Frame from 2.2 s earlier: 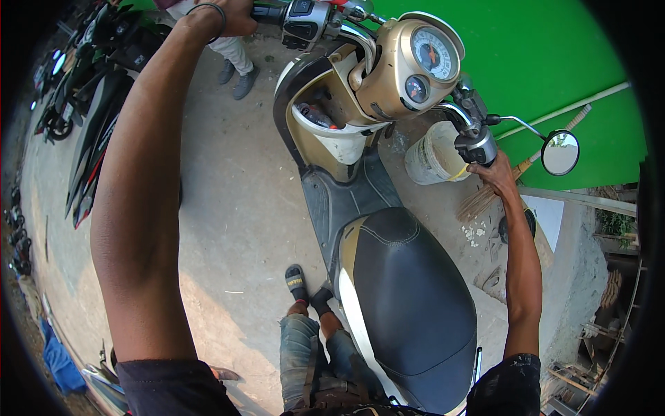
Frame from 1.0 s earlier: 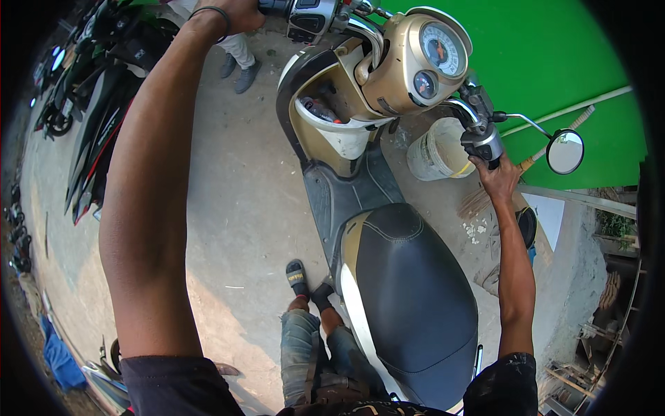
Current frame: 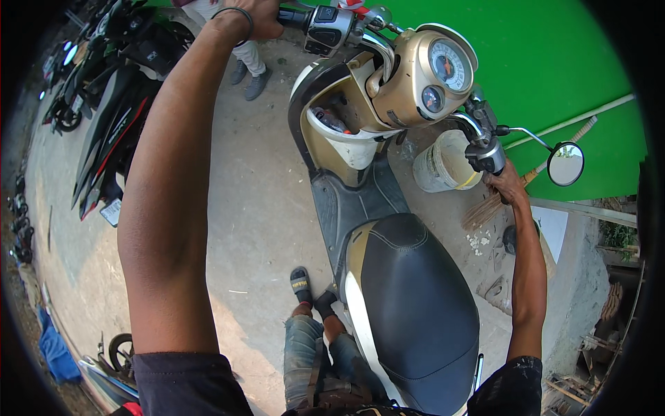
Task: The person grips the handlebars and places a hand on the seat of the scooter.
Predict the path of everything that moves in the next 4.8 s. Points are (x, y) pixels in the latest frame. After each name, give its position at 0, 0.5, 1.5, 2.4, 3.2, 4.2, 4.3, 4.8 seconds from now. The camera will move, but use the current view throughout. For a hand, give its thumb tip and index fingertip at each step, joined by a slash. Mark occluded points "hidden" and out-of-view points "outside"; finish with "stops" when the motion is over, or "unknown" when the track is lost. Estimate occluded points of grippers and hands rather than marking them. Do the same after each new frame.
gold and white scooter with black seat: (374, 213) (363, 217) (357, 220) (356, 221) (364, 212) (374, 225) (383, 225) (383, 215)
left hand: (271, 25)/outside (285, 23)/(299, 1) (287, 27)/(293, 9) (281, 30)/(281, 18) (299, 40)/outside (410, 287)/(396, 262) (412, 289)/(399, 263) (406, 291)/(393, 266)
right hand: (481, 180)/(486, 154) (482, 179)/(488, 158) (478, 176)/(487, 158) (478, 168)/(494, 161) (476, 177)/(489, 138) (469, 164)/(487, 142) (473, 166)/(492, 142) (408, 132)/(413, 123)

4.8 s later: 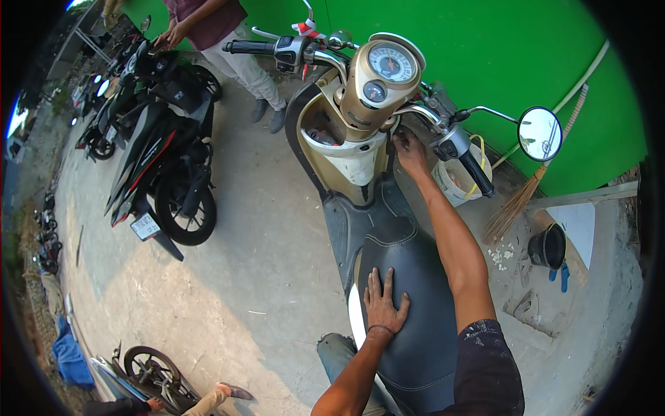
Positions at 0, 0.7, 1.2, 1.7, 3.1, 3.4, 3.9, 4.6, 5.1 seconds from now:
gold and white scooter with black seat: (376, 218) (375, 225) (372, 227) (373, 228) (371, 225) (366, 233) (367, 246) (362, 235) (366, 231)
right hand: (393, 140)/(399, 131) (400, 122)/(402, 116) (409, 119)/(409, 110) (406, 117)/(408, 106) (473, 158)/(472, 144) (476, 153)/(478, 147) (485, 172)/(489, 167) (462, 158)/(464, 150) (466, 158)/(469, 152)

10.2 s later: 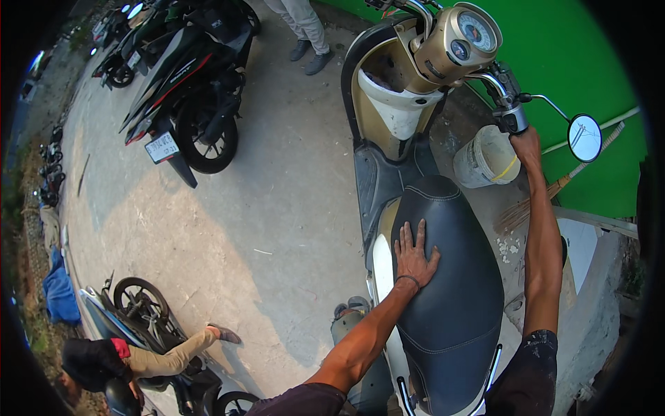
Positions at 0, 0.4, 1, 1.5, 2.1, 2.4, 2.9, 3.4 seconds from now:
gold and white scooter with black seat: (410, 185) (406, 191) (411, 181) (421, 160) (446, 154) (453, 161) stops
left hand: (436, 252)/(420, 223) (439, 255)/(423, 225) (433, 246)/(415, 218) outside outside outside stops
right hand: (516, 137)/(520, 129) (528, 136)/(535, 132) (496, 136)/(517, 118) (495, 137)/(517, 117) (492, 136)/(517, 118) stops

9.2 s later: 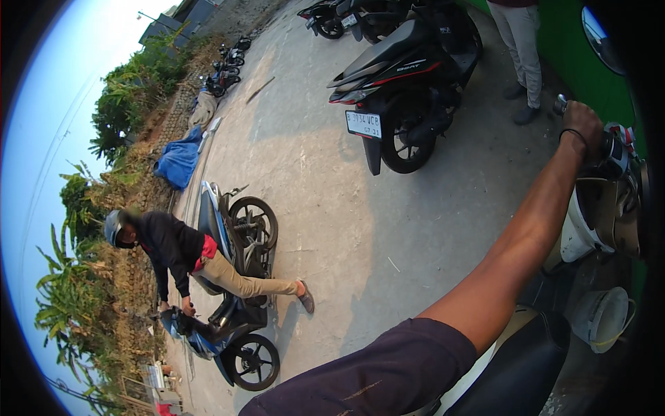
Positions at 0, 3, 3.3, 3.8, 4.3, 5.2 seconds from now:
gold and white scooter with black seat: (551, 296) (566, 291) (550, 296) stops
left hand: (590, 151)/(587, 134) (596, 149)/(593, 129) (593, 139)/(593, 114) (587, 135)/(586, 124) stops

